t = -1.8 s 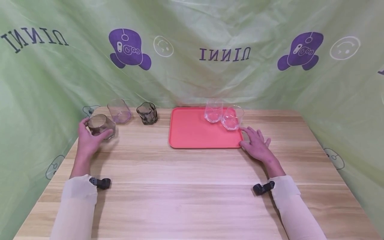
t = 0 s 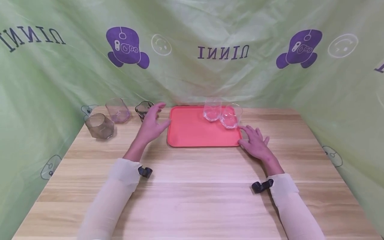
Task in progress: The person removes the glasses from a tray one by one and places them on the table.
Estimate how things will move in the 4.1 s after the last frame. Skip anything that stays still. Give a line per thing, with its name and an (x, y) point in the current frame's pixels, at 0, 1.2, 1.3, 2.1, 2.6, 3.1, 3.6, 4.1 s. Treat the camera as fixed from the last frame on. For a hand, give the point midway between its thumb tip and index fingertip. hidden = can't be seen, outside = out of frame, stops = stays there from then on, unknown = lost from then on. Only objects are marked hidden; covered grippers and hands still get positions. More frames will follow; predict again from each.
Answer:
clear faceted glass: (212, 110) (212, 110) (212, 110) (212, 110) (212, 109) (212, 109) (211, 109) (204, 109)
left hand: (168, 112) (206, 106) (207, 106) (211, 106) (210, 107) (210, 107) (209, 107) (203, 106)

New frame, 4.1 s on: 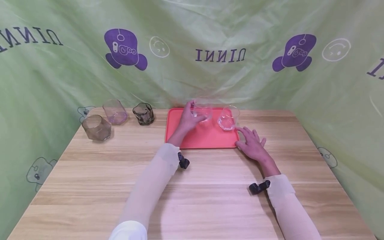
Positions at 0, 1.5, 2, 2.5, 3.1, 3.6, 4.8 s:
clear faceted glass: (202, 111) (168, 116) (145, 119) (127, 120) (123, 123) (123, 126) (128, 126)
left hand: (201, 108) (166, 117) (142, 121) (124, 122) (119, 124) (118, 125) (123, 128)

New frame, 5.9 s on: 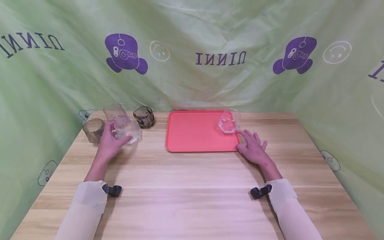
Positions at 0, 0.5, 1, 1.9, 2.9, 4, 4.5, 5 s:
left hand: (121, 129) (121, 118) (145, 118) (208, 125) (230, 118) stops

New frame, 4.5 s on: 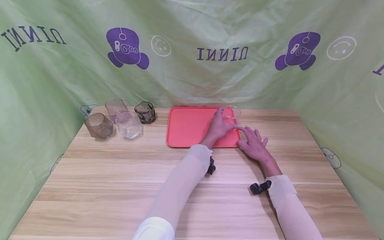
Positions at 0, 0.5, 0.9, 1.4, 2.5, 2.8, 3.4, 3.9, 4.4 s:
clear faceted glass: (231, 117) (229, 117) (223, 116) (208, 115) (170, 118) (162, 121) (156, 123) stops
left hand: (231, 116) (230, 117) (224, 115) (209, 113) (170, 118) (162, 120) (155, 122) stops

